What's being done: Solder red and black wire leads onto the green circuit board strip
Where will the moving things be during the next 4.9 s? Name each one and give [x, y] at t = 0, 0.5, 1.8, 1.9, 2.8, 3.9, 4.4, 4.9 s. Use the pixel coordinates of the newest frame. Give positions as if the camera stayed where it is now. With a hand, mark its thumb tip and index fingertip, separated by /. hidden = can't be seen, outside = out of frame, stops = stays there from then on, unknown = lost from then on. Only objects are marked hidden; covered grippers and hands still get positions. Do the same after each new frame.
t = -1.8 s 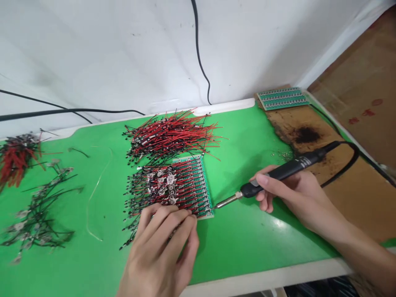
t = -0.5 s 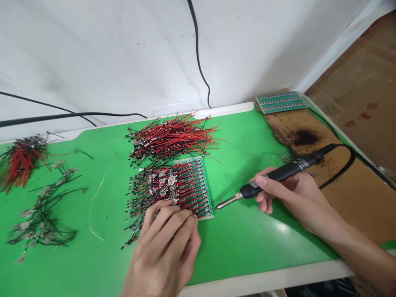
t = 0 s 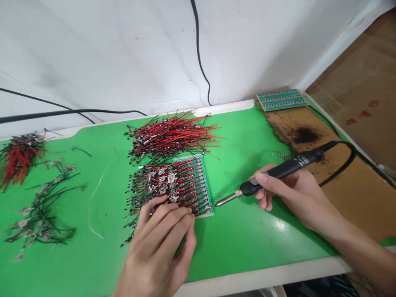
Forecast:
black soldering iron: [272, 174] [270, 175] [273, 175] [274, 174] [280, 174] [290, 187] [286, 191] [284, 191]
black wire lead with metal terminal: hidden hidden hidden hidden hidden hidden [196, 249] [194, 241]
left hand: [189, 220]/[200, 222] [192, 218]/[201, 220] [190, 218]/[201, 221] [190, 217]/[201, 221] [35, 212]/[38, 214] unknown
right hand: [251, 178]/[253, 189] [250, 181]/[253, 190] [256, 177]/[255, 189] [256, 176]/[256, 188] [262, 179]/[257, 187] [276, 185]/[265, 191] [270, 189]/[262, 193] [268, 189]/[261, 195]

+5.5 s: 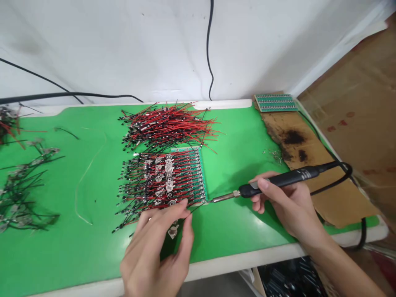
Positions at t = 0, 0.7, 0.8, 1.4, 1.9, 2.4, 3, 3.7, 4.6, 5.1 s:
black soldering iron: [271, 183] [270, 183] [270, 184] [268, 184] [268, 184] [267, 183] [268, 184] [272, 184] [270, 184] [280, 182]
left hand: [184, 218]/[187, 210] [184, 215]/[188, 215] [184, 216]/[187, 217] [185, 217]/[187, 217] [187, 216]/[187, 218] [184, 216]/[189, 218] [185, 215]/[189, 217] [184, 215]/[189, 218] [185, 216]/[189, 217] [184, 214]/[187, 213]
right hand: [256, 181]/[250, 186] [255, 180]/[249, 188] [255, 180]/[249, 187] [255, 181]/[250, 187] [255, 180]/[249, 187] [255, 181]/[249, 187] [257, 181]/[250, 187] [260, 180]/[252, 185] [257, 181]/[251, 187] [267, 176]/[257, 183]

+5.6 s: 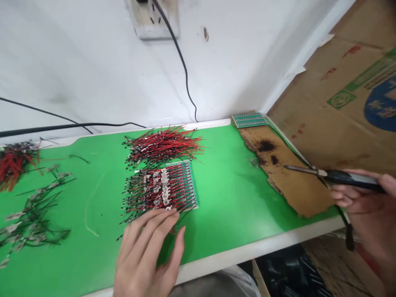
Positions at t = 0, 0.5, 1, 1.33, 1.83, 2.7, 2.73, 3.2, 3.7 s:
black soldering iron: [343, 178] [278, 168] [285, 176] [263, 178] [251, 184] [256, 238] stops
green circuit board with red and black leads: [172, 186] [176, 189] [175, 202] [176, 204] [169, 209] [150, 184] [147, 182] [99, 159] hidden
left hand: [175, 226]/[179, 216] [180, 208]/[181, 186] [180, 221]/[183, 196] [177, 224]/[181, 178] [150, 187]/[152, 163] [115, 155]/[123, 160] [95, 150]/[105, 156] [38, 172]/outside unknown
right hand: [369, 176]/[344, 175] [291, 164]/[270, 163] [294, 178]/[283, 175] [265, 183]/[255, 170] [255, 184]/[246, 174] [201, 196]/[193, 198] [204, 189]/[195, 190] unknown

